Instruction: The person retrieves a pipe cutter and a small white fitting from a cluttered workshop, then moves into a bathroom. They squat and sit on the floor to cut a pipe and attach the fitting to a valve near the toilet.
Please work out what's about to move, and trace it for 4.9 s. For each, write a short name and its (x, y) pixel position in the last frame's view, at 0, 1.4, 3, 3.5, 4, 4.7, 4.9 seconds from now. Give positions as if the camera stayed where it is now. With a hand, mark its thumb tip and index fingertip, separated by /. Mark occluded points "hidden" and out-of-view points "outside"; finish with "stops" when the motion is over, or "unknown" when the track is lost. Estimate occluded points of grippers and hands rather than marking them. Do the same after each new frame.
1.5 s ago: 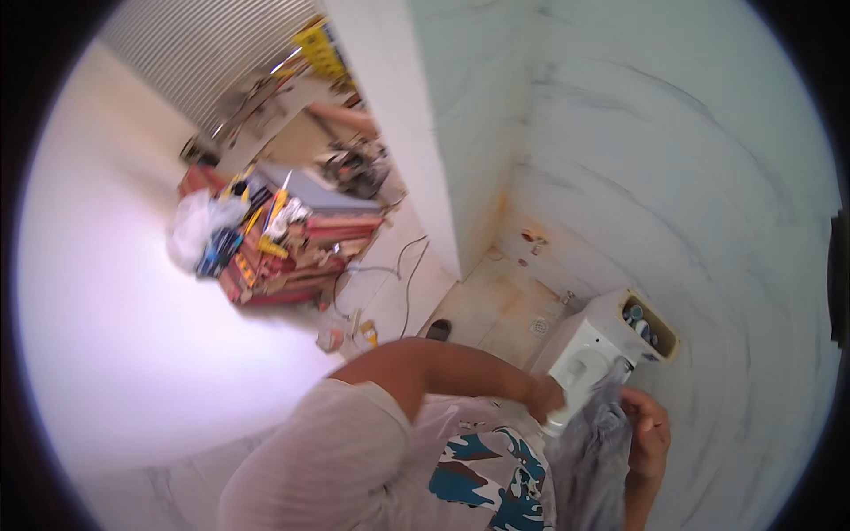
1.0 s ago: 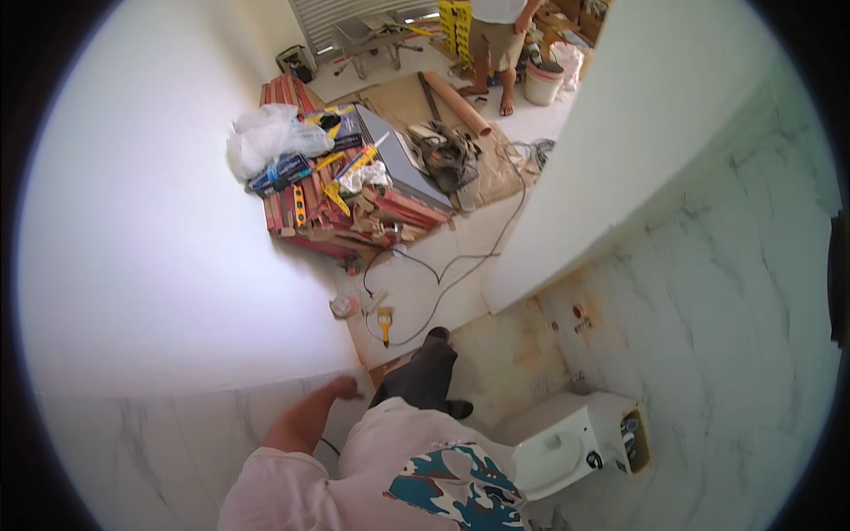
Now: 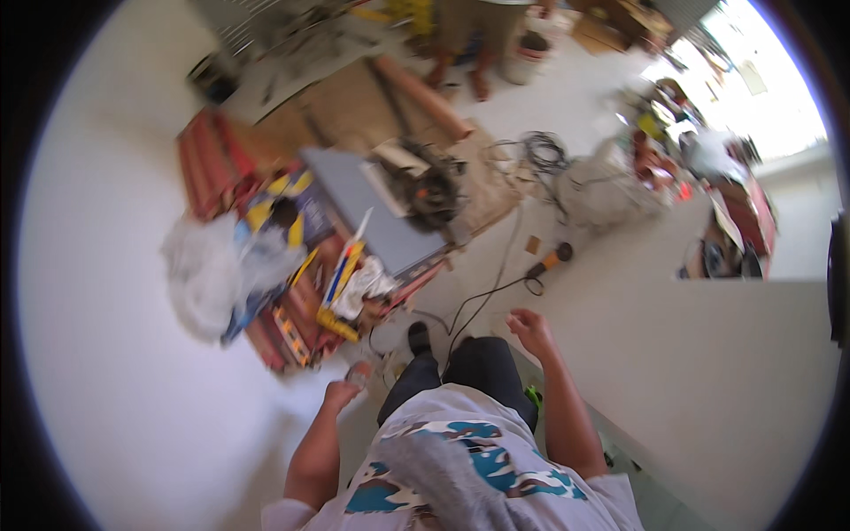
left hand: (361, 388)/(355, 392) (536, 76)/(526, 77) unknown
right hand: (510, 318)/(513, 314) (606, 195)/(599, 201) unknown

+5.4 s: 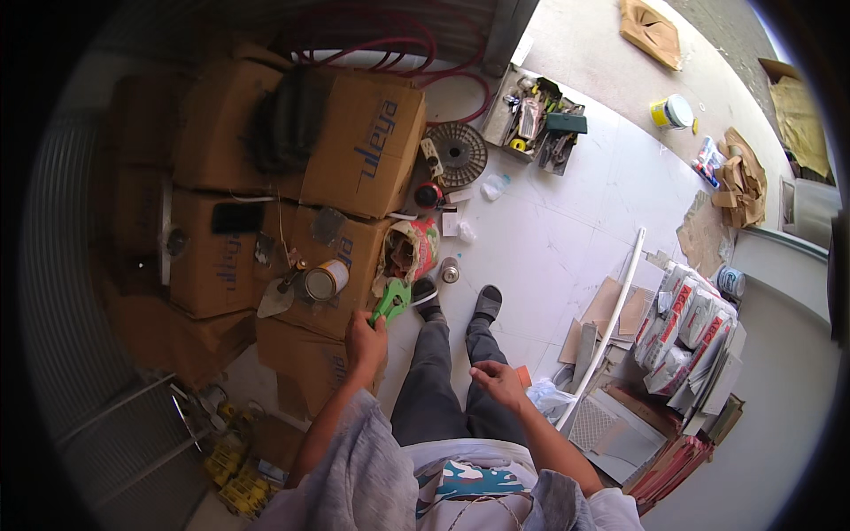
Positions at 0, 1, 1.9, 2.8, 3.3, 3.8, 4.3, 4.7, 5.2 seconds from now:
green pipe cutter: (392, 300) (641, 494) outside outside outside outside (427, 520) (400, 517) (435, 516)
left hand: (383, 318)/(369, 317) (470, 516)/(519, 461) (530, 517)/(527, 522) outside/(461, 530) outside outside outside/(446, 530) (428, 443)/(419, 433) (458, 451)/(452, 439)
right hand: (474, 369)/(473, 369) outside outside outside outside outside/(429, 526) (427, 521)/(424, 517) (400, 517)/(395, 514) (431, 516)/(428, 514)

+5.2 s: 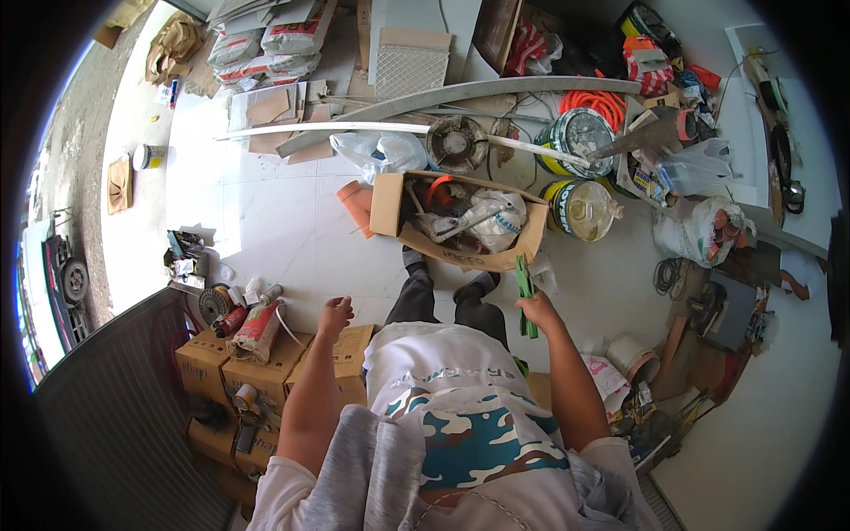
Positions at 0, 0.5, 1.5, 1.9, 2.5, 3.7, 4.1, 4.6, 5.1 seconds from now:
green pipe cutter: (526, 292) (547, 336) (546, 327) (519, 339) (533, 333) (564, 319) (456, 317) (346, 248) (278, 144)
left hand: (348, 297)/(348, 300) (363, 272)/(360, 271) (529, 300)/(526, 291) (535, 274)/(533, 259) (520, 285)/(522, 269) (441, 443)/(439, 443) (381, 437)/(383, 435) (371, 427)/(376, 427) (253, 352)/(258, 351)
right hand: (520, 301)/(524, 301) (539, 339)/(542, 339) (545, 327)/(543, 328) (519, 337)/(515, 338) (530, 341)/(532, 340) (557, 318)/(558, 313) (465, 304)/(450, 308) (343, 234)/(341, 247) (279, 153)/(287, 144)

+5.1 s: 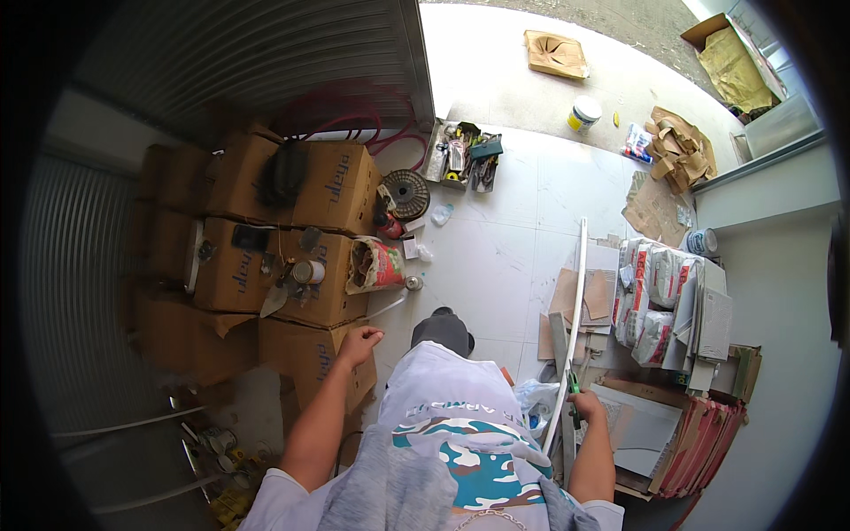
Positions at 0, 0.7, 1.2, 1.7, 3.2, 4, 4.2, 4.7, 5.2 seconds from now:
green pipe cutter: (574, 392) (598, 358) (649, 266) (526, 358) (344, 512) outside outside outside outside
left hand: (381, 337)/(379, 334) (504, 193)/(491, 195) (579, 181)/(568, 185) (566, 151)/(569, 151) outside outside outside outside outside
right hand: (567, 400)/(571, 394) (595, 363)/(592, 364) (642, 264)/(645, 270) (523, 338)/(512, 346) (347, 510)/(342, 503) outside outside outside outside

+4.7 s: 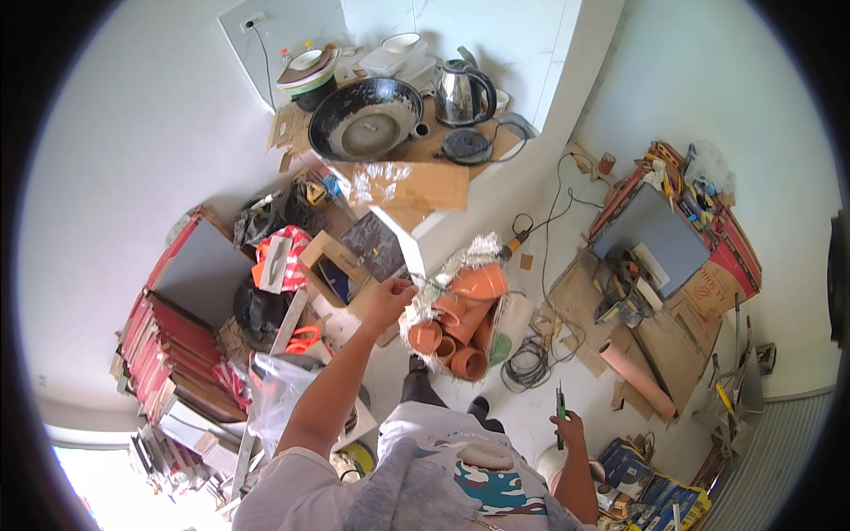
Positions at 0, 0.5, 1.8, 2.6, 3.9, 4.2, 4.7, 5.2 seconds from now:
green pipe cutter: (560, 413) (524, 415) (509, 443) (500, 459) (435, 371) (377, 427) (318, 504) (300, 523)
small white pipe fitting: hidden hidden (420, 176) (420, 171) (361, 366) (335, 437) (307, 512) outside
left hand: (419, 292)/(412, 287) (453, 222)/(478, 171) (416, 183)/(416, 173) (422, 175)/(426, 163) (358, 367)/(360, 363) (339, 437)/(335, 430) (306, 513)/(306, 508) (294, 530)/(293, 528)
right hand: (551, 420)/(560, 415) (513, 423)/(529, 418) (495, 450)/(506, 452) (490, 455)/(499, 459) (447, 400)/(436, 370) (408, 449)/(383, 424) (346, 508)/(314, 494) (329, 523)/(287, 512)

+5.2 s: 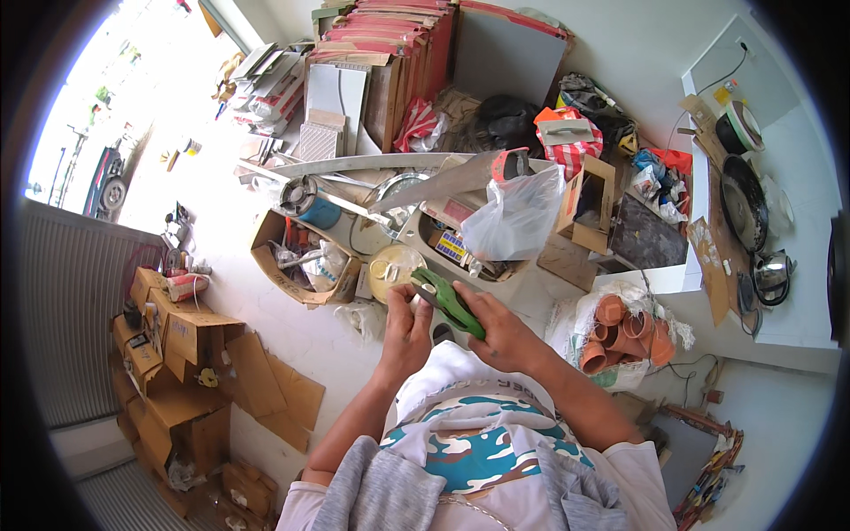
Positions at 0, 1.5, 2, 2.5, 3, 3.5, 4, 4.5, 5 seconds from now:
green pipe cutter: (446, 301) (549, 291) (573, 290) (589, 293) (632, 314) (634, 326) (636, 324) (637, 368) (643, 448)
small white pipe fitting: (420, 297) (537, 275) (572, 273) (581, 270) (644, 302) (644, 316) (643, 313) (650, 357) (656, 442)
left hand: (426, 298)/(419, 291) (536, 280)/(529, 269) (572, 276)/(572, 265) (581, 272)/(582, 255) (653, 345)/(641, 273) (653, 348)/(647, 301) (654, 339)/(648, 302) (652, 382)/(656, 349) (644, 464)/(663, 439)
right hand: (472, 338)/(462, 280) (556, 332)/(569, 278) (569, 333)/(590, 282) (581, 336)/(607, 285) (610, 350)/(641, 304) (616, 357)/(643, 309) (620, 355)/(644, 308) (612, 394)/(646, 355) (613, 459)/(655, 442)

